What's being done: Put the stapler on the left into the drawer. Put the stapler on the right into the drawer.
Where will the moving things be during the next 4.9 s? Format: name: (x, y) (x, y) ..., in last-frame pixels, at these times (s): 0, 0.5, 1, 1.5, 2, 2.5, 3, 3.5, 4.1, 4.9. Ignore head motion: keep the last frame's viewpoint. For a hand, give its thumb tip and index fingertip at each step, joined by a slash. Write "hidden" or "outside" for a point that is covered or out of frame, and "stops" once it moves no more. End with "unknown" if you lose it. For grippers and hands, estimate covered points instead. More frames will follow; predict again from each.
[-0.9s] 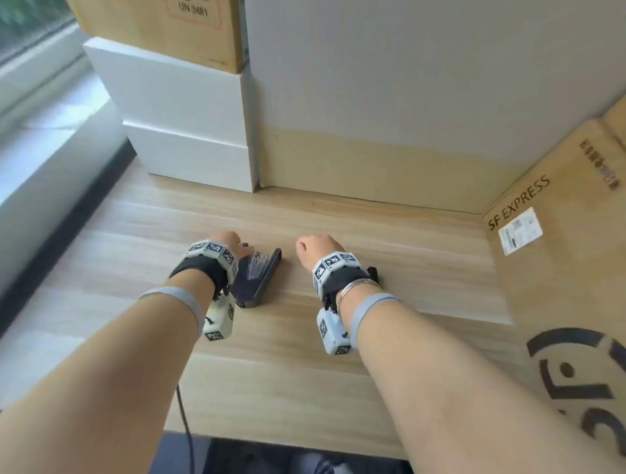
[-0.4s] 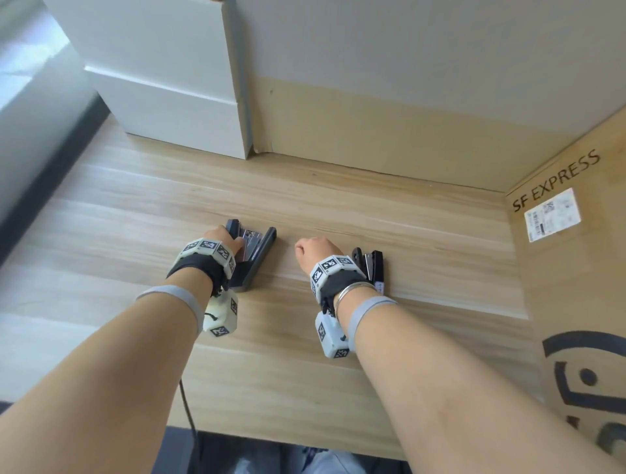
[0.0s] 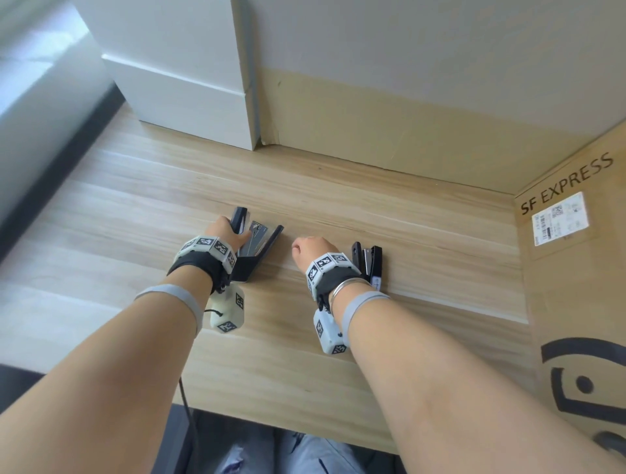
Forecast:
large dark gray stapler: (252, 244) (225, 265) (58, 365) (13, 442) (71, 425) (92, 408) (84, 413) hidden hidden hidden
small black stapler: (368, 265) (368, 265) (368, 265) (368, 265) (368, 265) (368, 265) (368, 265) (368, 265) (365, 253) (296, 267)
left hand: (250, 232)/(230, 231) (230, 258)/(212, 249) (56, 364)/(47, 351) (2, 459)/outside (63, 443)/(58, 436) (84, 430)/(77, 419) (80, 433)/(62, 417) (41, 379)/(37, 375) (210, 293)/(205, 286) (192, 298)/(193, 291)
right hand: (300, 243)/(296, 248) (277, 266)/(275, 270) (190, 310)/(193, 300) (139, 333)/(144, 303) (139, 328)/(142, 295) (139, 329)/(144, 295) (137, 329)/(139, 296) (161, 324)/(169, 297) (353, 277)/(362, 256) (291, 296)/(315, 268)

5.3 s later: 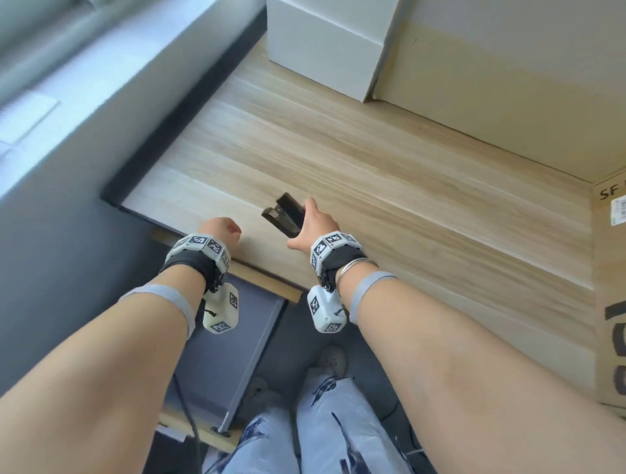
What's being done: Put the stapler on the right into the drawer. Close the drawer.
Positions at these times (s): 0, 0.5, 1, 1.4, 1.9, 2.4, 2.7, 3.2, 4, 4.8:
small black stapler: (287, 216) (211, 299) (225, 319) (228, 317) (229, 319) (231, 321) (231, 321) (231, 321) hidden hidden
gray drawer with wooden front: (223, 352) (223, 352) (223, 352) (223, 352) (223, 352) (223, 352) (212, 343) (212, 338) (231, 291) (229, 276)
left hand: (235, 231)/(238, 230) (166, 299)/(172, 297) (170, 321)/(178, 318) (170, 321)/(178, 322) (165, 329)/(173, 329) (138, 360)/(148, 357) (131, 404)/(130, 400) (150, 407)/(151, 384) (221, 275)/(218, 291) (233, 265)/(233, 269)
right hand: (289, 241)/(304, 213) (203, 307)/(218, 284) (215, 321)/(237, 310) (213, 320)/(237, 317) (223, 312)/(246, 309) (222, 253)/(226, 260) (270, 227)/(269, 219) (287, 227)/(281, 203) stops

